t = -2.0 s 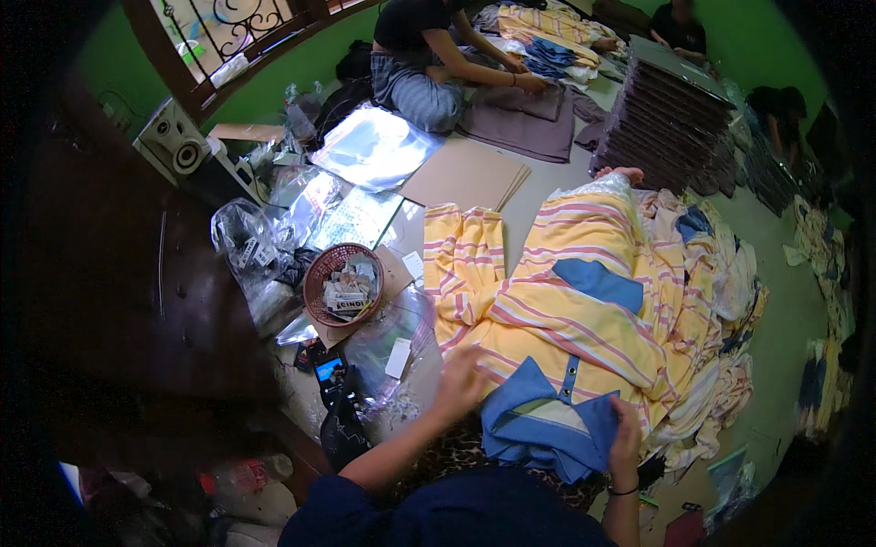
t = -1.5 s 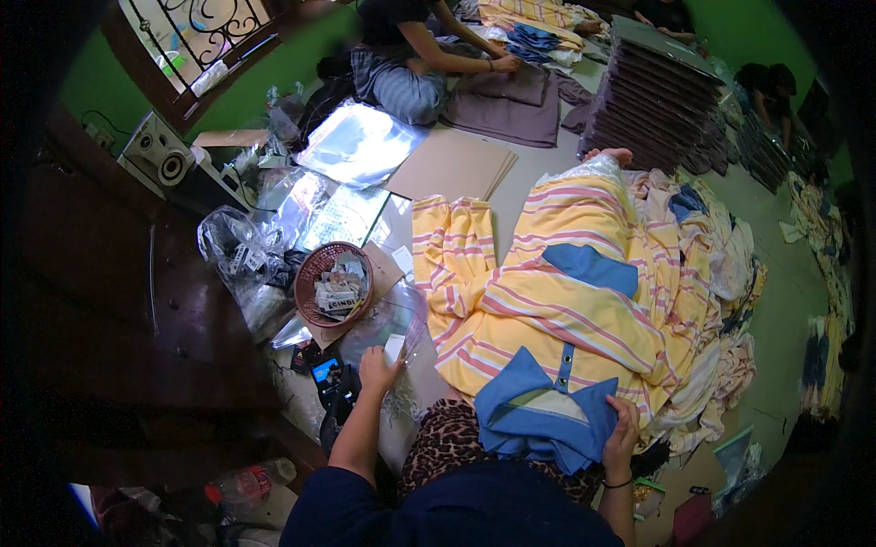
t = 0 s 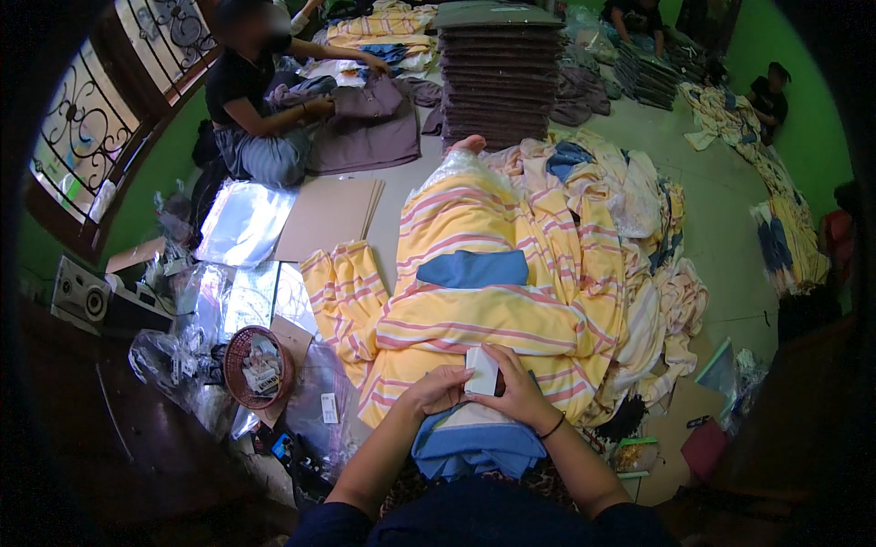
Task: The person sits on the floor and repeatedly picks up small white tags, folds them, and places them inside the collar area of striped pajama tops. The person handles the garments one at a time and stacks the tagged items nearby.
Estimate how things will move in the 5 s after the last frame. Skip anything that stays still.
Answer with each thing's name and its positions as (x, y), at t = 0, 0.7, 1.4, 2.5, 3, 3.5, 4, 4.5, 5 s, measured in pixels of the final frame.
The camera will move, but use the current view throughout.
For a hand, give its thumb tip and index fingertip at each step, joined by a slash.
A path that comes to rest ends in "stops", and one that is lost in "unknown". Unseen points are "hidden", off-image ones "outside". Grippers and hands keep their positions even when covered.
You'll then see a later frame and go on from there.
stack of white tags: (480, 371) (480, 364) (481, 360) (457, 367) (456, 374) (461, 384) (462, 380) (446, 402) (425, 438)
left hand: (467, 371)/(482, 376) (470, 364)/(477, 359) (467, 364)/(470, 364) (431, 348)/(457, 348) (444, 357)/(460, 356) (450, 363)/(464, 367) (447, 363)/(457, 364) (440, 386)/(447, 380) (411, 418)/(419, 411)
right hand: (471, 401)/(486, 344) (498, 362)/(499, 346) (501, 361)/(496, 345) (464, 390)/(462, 372) (456, 395)/(459, 367) (456, 404)/(460, 371) (457, 400)/(465, 372) (449, 417)/(458, 393) (432, 446)/(428, 423)

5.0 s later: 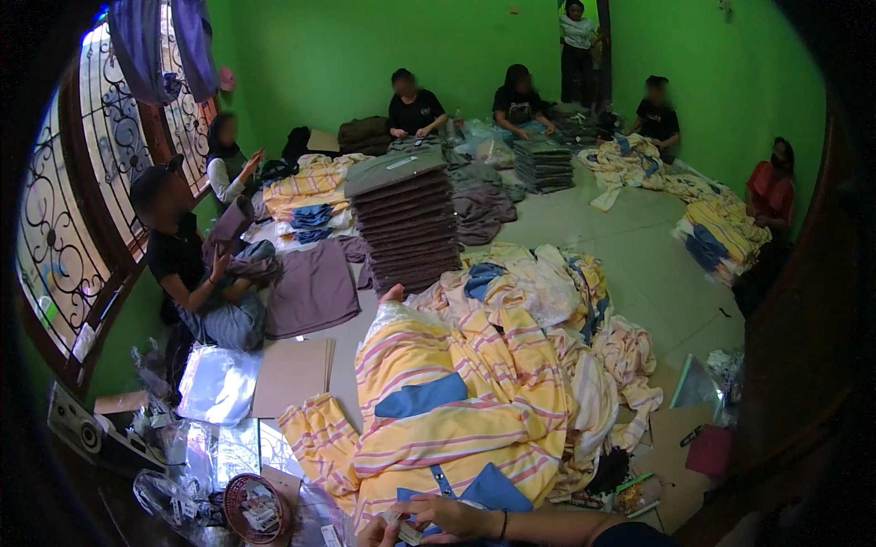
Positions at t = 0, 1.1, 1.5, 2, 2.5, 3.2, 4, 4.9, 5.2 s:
stack of white tags: (408, 531) (414, 527) (416, 533) (425, 521) (440, 515) (423, 497) (422, 498) (446, 513) (431, 504)
left hand: (396, 521)/(403, 516) (402, 521)/(410, 513) (413, 525)/(421, 521) (418, 515)/(426, 508) (432, 503)/(446, 495) (421, 486)/(428, 480) (422, 486)/(425, 482) (458, 509)/(463, 503) (437, 498)/(440, 495)
right hand: (421, 539)/(407, 519) (427, 546)/(411, 512) outside/(411, 513) (428, 543)/(418, 493) (470, 534)/(475, 489) (615, 468)/(618, 471) (664, 443)/(661, 447) (474, 503)/(476, 500) (480, 503)/(473, 508)

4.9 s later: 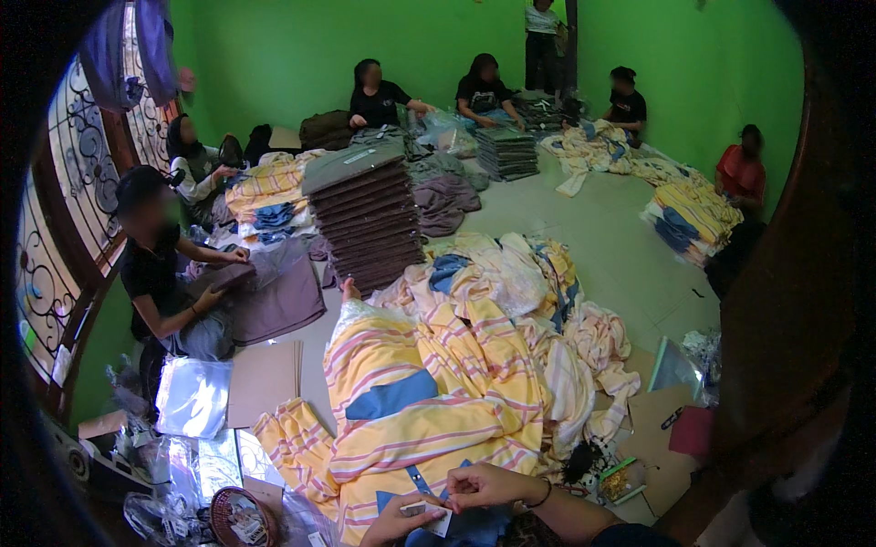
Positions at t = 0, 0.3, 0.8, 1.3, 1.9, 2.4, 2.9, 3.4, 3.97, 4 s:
stack of white tags: (427, 516) (411, 507) (429, 511) (431, 509) (431, 510) (421, 510) (434, 521) (379, 505) (390, 512) (393, 512)
left hand: (439, 511)/(443, 504) (416, 500)/(419, 496) (426, 500)/(425, 493) (427, 504)/(423, 486) (425, 503)/(424, 491) (421, 497)/(426, 494) (421, 502)/(432, 498) (340, 485)/(349, 483) (417, 502)/(415, 497) (417, 503)/(415, 499)
right hand: (454, 505)/(456, 501) (460, 502)/(454, 507) (468, 470)/(469, 478) (434, 497)/(436, 490) (437, 499)/(436, 491) (430, 496)/(433, 487) (431, 504)/(435, 497) (434, 501)/(426, 496) (432, 493)/(428, 489) (431, 494)/(427, 489)

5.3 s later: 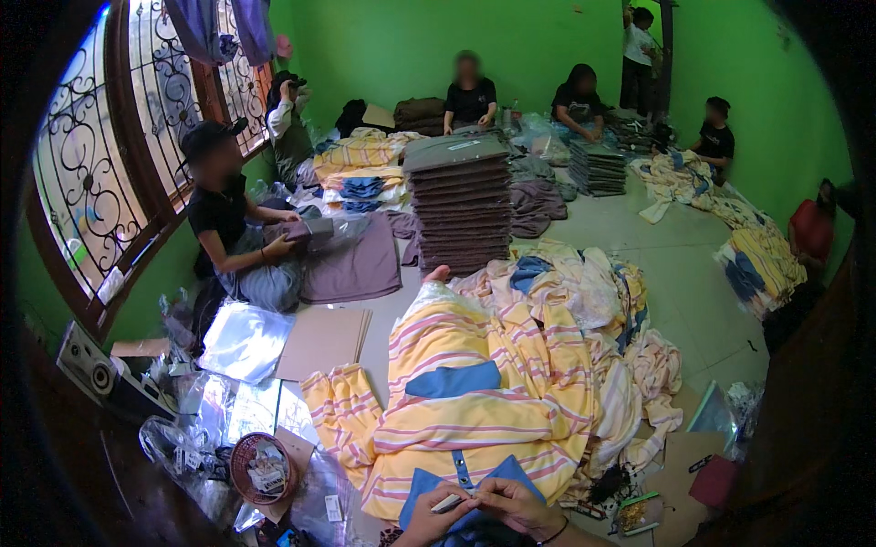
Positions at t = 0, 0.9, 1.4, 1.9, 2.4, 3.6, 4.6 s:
stack of white tags: (446, 503) (455, 507) (421, 494) (426, 505) (465, 512) (424, 495) (444, 496)
left hand: (474, 500)/(473, 500) (475, 511)/(479, 496) (441, 492)/(451, 487) (447, 500)/(460, 493) (488, 506)/(501, 487) (448, 484)/(452, 478) (463, 490)/(462, 486)
right hand: (483, 496)/(478, 500) (639, 503)/(642, 506) (629, 510)/(628, 517) (646, 501)/(639, 505) (512, 497)/(511, 499) (469, 515)/(468, 510) (471, 496)/(471, 487)

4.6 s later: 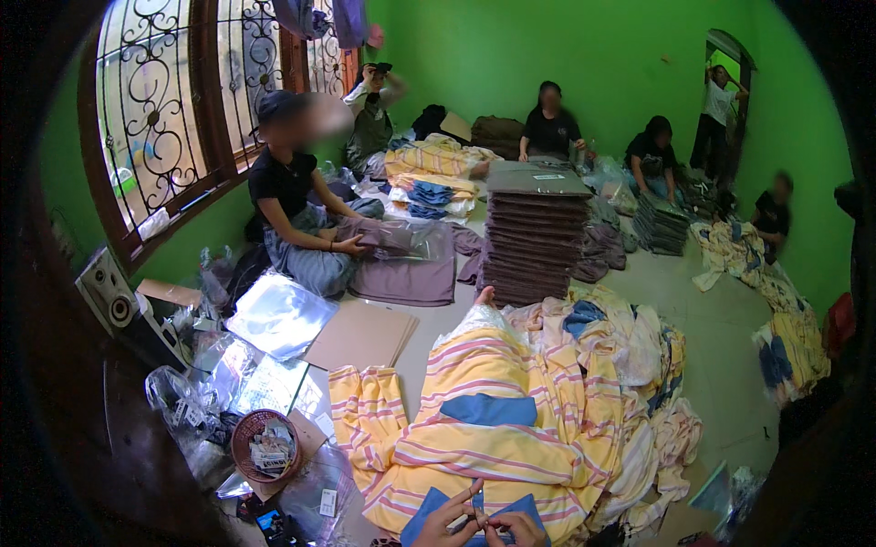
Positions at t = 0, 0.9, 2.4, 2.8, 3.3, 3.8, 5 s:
stack of white tags: (458, 522) (461, 528) hidden hidden hidden hidden (429, 525)
left hand: (480, 520)/(480, 516) (481, 528)/(486, 516) outside/(473, 543) outside outside (468, 545)/(461, 537) (454, 527)/(452, 529)
right hand: (489, 528)/(493, 519) (496, 533)/(494, 525) (470, 530)/(472, 524) (471, 540)/(473, 534) (463, 537)/(461, 533) stops

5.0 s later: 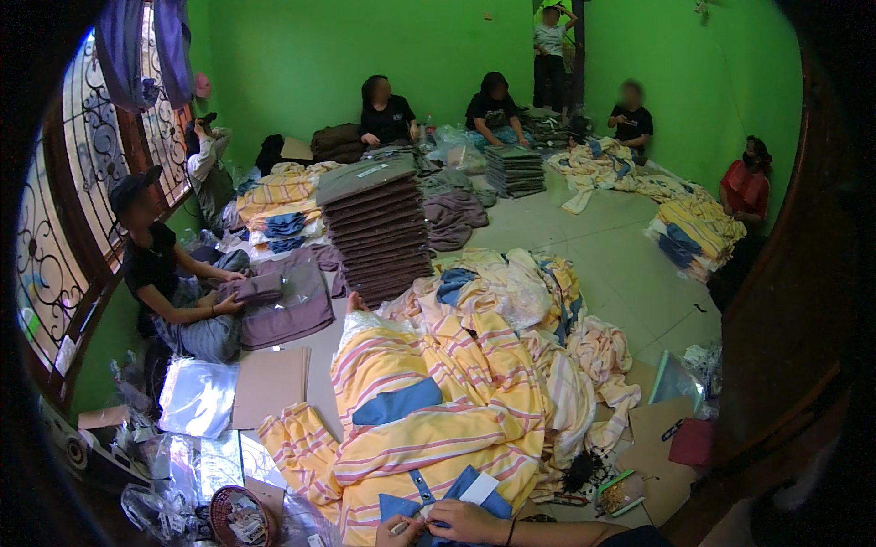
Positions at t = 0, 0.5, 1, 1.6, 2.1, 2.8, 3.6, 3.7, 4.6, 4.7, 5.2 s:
stack of white tags: (400, 528) (401, 530) (358, 534) (356, 437) (372, 476) (411, 489) stops
yellow striped top with blue collar: (415, 469) (415, 469) (420, 478) (410, 425) stops
left hand: (422, 521)/(423, 523) (424, 524)/(425, 525) (377, 538)/(365, 529) (366, 434)/(354, 424) (379, 460)/(376, 453) (423, 483)/(419, 474) (433, 486)/(428, 474) (433, 486)/(428, 474) (434, 485)/(428, 474) (433, 485)/(424, 476) (421, 484)/(417, 479)
right hand: (430, 529)/(432, 522) (434, 531)/(432, 519) (499, 509)/(503, 488) (450, 403)/(454, 394) (477, 421)/(480, 409) (644, 437)/(658, 432) (590, 462)/(596, 465) (595, 460)/(601, 462) (635, 427)/(635, 432) (642, 417)/(640, 420) (654, 399)/(649, 402)

